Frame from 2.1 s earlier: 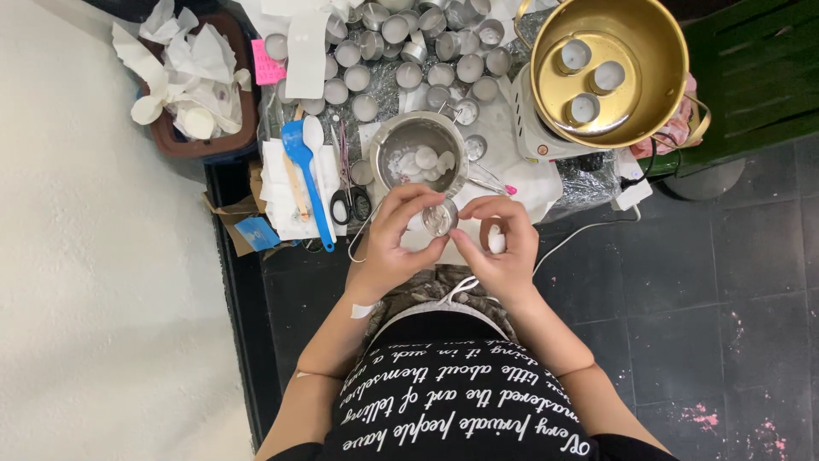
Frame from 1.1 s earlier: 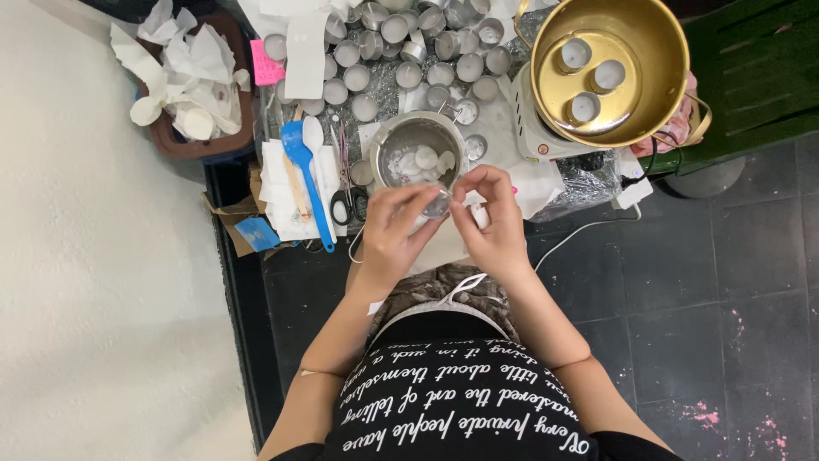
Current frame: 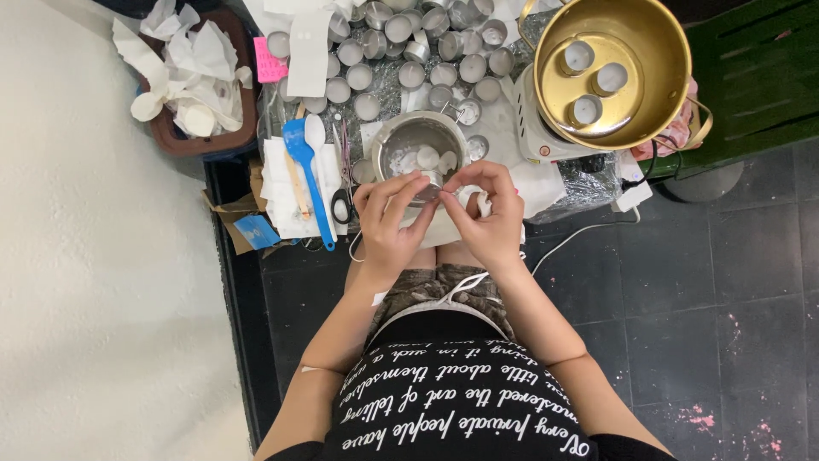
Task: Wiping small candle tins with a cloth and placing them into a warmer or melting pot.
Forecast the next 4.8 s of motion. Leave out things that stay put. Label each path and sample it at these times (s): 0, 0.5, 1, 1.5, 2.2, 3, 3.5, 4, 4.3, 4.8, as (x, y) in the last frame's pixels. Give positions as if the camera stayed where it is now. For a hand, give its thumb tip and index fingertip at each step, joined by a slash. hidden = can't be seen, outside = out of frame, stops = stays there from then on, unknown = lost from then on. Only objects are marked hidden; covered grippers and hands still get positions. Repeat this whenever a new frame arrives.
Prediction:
small silver candle tin: (424, 191) (407, 190) (413, 190) (428, 199) (435, 222) (426, 234) (428, 226) (427, 226) (431, 211) (447, 213)
white wiping cloth: (479, 201) (469, 189) (464, 202) (459, 210) (466, 234) (467, 251) (457, 241) (451, 219) (461, 235) (480, 231)
left hand: (434, 200)/(423, 179) (425, 194)/(404, 172) (422, 196)/(410, 174) (410, 195)/(422, 179) (433, 212)/(438, 218) (417, 217)/(433, 236) (423, 214)/(434, 200) (419, 216)/(435, 220) (424, 216)/(422, 197) (448, 236)/(446, 194)
right hand: (443, 194)/(465, 172) (445, 182)/(461, 165) (430, 191)/(438, 180) (464, 200)/(479, 167) (451, 213)/(449, 200) (443, 225)/(442, 214) (446, 214)/(447, 204) (460, 208)/(459, 198) (460, 219)/(458, 202) (459, 219)/(459, 213)

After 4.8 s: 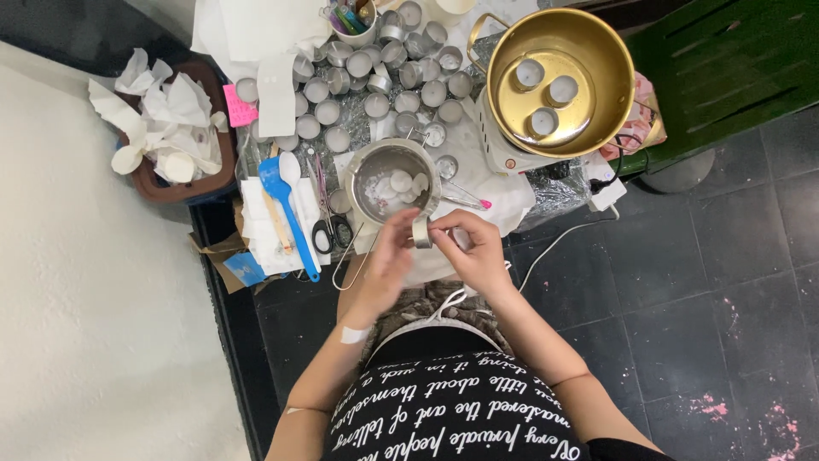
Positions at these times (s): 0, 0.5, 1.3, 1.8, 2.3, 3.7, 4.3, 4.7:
small silver candle tin: (421, 232) (548, 102) (565, 128) stops
white wiping cloth: (454, 246) (432, 273) (435, 273) (434, 273) (432, 269) (452, 233) (456, 275) (455, 274)
small silver candle tin: (543, 122) (543, 122) (534, 106) (527, 109) stops
empty silver candle tin: (407, 124) (407, 124) (407, 124) (407, 124) (407, 124) (407, 124) (416, 109) (422, 110)
left hand: (422, 255)/(417, 214) (439, 270)/(437, 241) (441, 267)/(440, 240) (439, 268)/(438, 241) (437, 261)/(435, 237) (379, 162)/(377, 142) (412, 101)/(415, 95) (438, 110)/(441, 105)
right hand: (433, 237)/(432, 231) (557, 111)/(563, 103) (540, 109)/(546, 101) (532, 110)/(538, 104) (535, 129)/(531, 119) (479, 231)/(475, 218) (464, 267)/(457, 239) (462, 267)/(457, 248)

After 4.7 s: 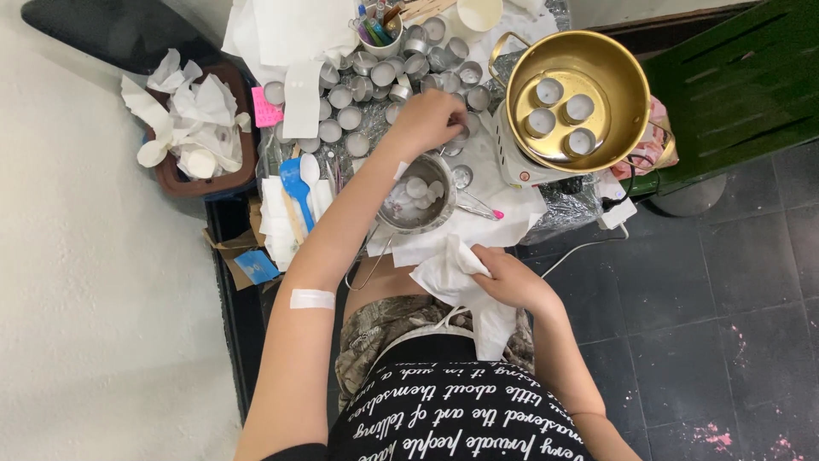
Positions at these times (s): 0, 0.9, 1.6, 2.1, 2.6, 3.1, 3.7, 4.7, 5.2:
white wiping cloth: (467, 284) (479, 254) (464, 238) (467, 243) (467, 241) (467, 237) (465, 241) stops
empty silver candle tin: (461, 177) (461, 177) (470, 183) (453, 183) (461, 182) (450, 195) hidden hidden hidden
empty silver candle tin: (452, 143) (465, 131) (455, 194) (446, 190) (452, 188) (445, 206) (380, 155) (333, 119) (312, 122)
empty silver candle tin: (442, 125) (455, 129) (448, 194) (441, 192) (448, 193) (444, 211) hidden (330, 120) (308, 125)
white paper strip: (302, 100) (302, 100) (302, 100) (302, 100) (302, 100) (302, 100) (302, 100) (314, 94) (319, 96)
left hand: (457, 125)/(460, 120) (447, 129)/(462, 118) (447, 190)/(454, 170) (445, 186)/(439, 164) (437, 195)/(452, 161) (441, 202)/(453, 169) (380, 158)/(383, 126) (330, 117)/(321, 114) (309, 125)/(302, 118)
right hand: (474, 277)/(470, 259) (473, 201)/(467, 187) (468, 202)/(477, 186) (466, 197)/(479, 176) (467, 198)/(475, 181) (464, 214)/(473, 183) (461, 218)/(469, 195) (469, 219)/(468, 213) (469, 219)/(467, 214)

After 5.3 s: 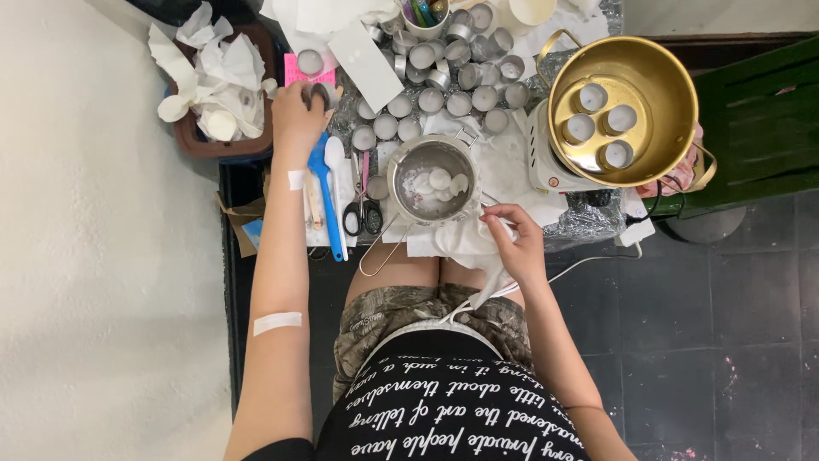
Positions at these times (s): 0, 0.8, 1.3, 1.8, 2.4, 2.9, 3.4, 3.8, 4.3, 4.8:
white wiping cloth: (479, 239) (478, 240) (480, 240) (481, 242) (480, 241) (489, 244) (485, 244) (483, 248) (488, 247) (492, 249)
empty silver candle tin: (322, 96) (314, 118) stops
empty silver candle tin: (315, 96) (339, 120) stops
white paper strip: (365, 68) (365, 68) (365, 68) (365, 68) outside hidden hidden hidden hidden hidden
small silver candle tin: (310, 61) (304, 58) (349, 63) (372, 36) hidden hidden (370, 39) stops
left hand: (320, 95)/(310, 87) (299, 77)/(289, 48) (364, 70)/(340, 36) (362, 66)/(370, 62) outside unknown
right hand: (490, 219)/(489, 213) (488, 221)/(487, 215) (491, 220)/(490, 215) (492, 221)/(490, 215) (493, 222)/(491, 216) (505, 217)/(505, 210) (503, 222)/(501, 217) (501, 229)/(499, 224) (504, 228)/(502, 223) (510, 246)/(525, 224)

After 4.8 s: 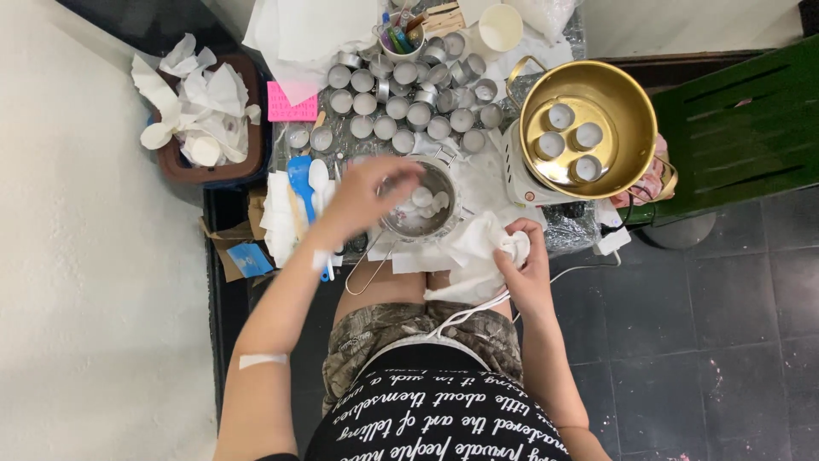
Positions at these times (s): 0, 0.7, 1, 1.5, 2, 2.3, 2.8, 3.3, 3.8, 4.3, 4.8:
white wiping cloth: (480, 256) (495, 257) (494, 260) (487, 257) (468, 240) (468, 239) (464, 242) (475, 249) (479, 260) (461, 247) (470, 247)
small silver candle tin: (353, 154) (353, 154) (361, 159) (355, 143) (456, 226) (459, 227) (460, 233) (459, 233) hidden hidden hidden
left hand: (415, 188)/(419, 170) (416, 219)/(426, 202) (366, 163)/(359, 153) (354, 157)/(354, 147) (460, 246)/(458, 228) (458, 247)/(455, 237) (457, 253)/(453, 242) (455, 256)/(454, 246) (462, 262)/(460, 252) (444, 250)/(444, 242) (447, 254)/(445, 242)
right hand: (497, 252)/(510, 230) (505, 251)/(503, 237) (497, 250)/(504, 229) (492, 247)/(498, 226) (470, 231)/(459, 208) (462, 236)/(457, 219) (470, 242)/(457, 240) (465, 251)/(465, 237) (471, 259)/(470, 234) (456, 252)/(460, 231) (458, 257)/(471, 231)

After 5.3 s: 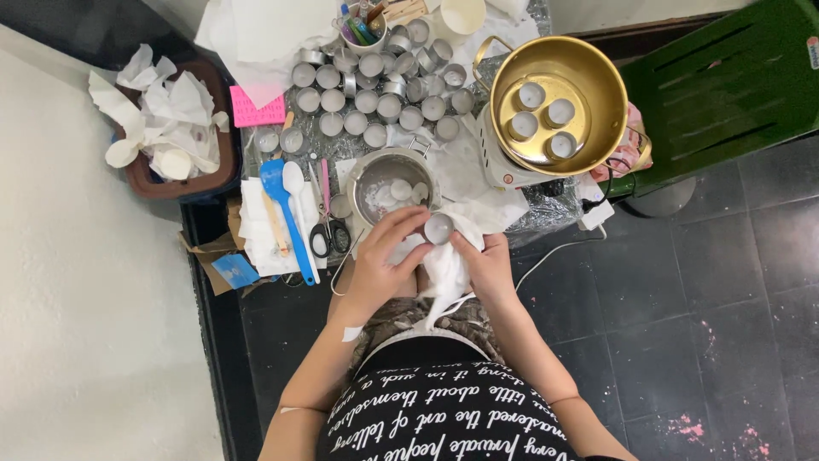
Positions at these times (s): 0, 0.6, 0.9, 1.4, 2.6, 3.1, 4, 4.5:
white wiping cloth: (450, 262) (454, 248) (438, 261) (450, 247) (389, 114) (387, 80) stops
small silver candle tin: (438, 229) (423, 234) (413, 237) (425, 228) (365, 224) (349, 211) (407, 206) (401, 211)
left hand: (432, 248)/(425, 214) (434, 253)/(419, 212) (425, 257)/(412, 217) (431, 249)/(414, 210) (369, 244)/(363, 196) (365, 229)/(344, 191) (404, 214)/(401, 190) (412, 218)/(403, 198)
right hand: (452, 236)/(449, 222) (438, 250)/(445, 231) (431, 262)/(435, 246) (443, 243)/(447, 224) (430, 125)/(439, 101) (443, 153)/(435, 129) (443, 213)/(440, 199) (423, 212)/(423, 204)

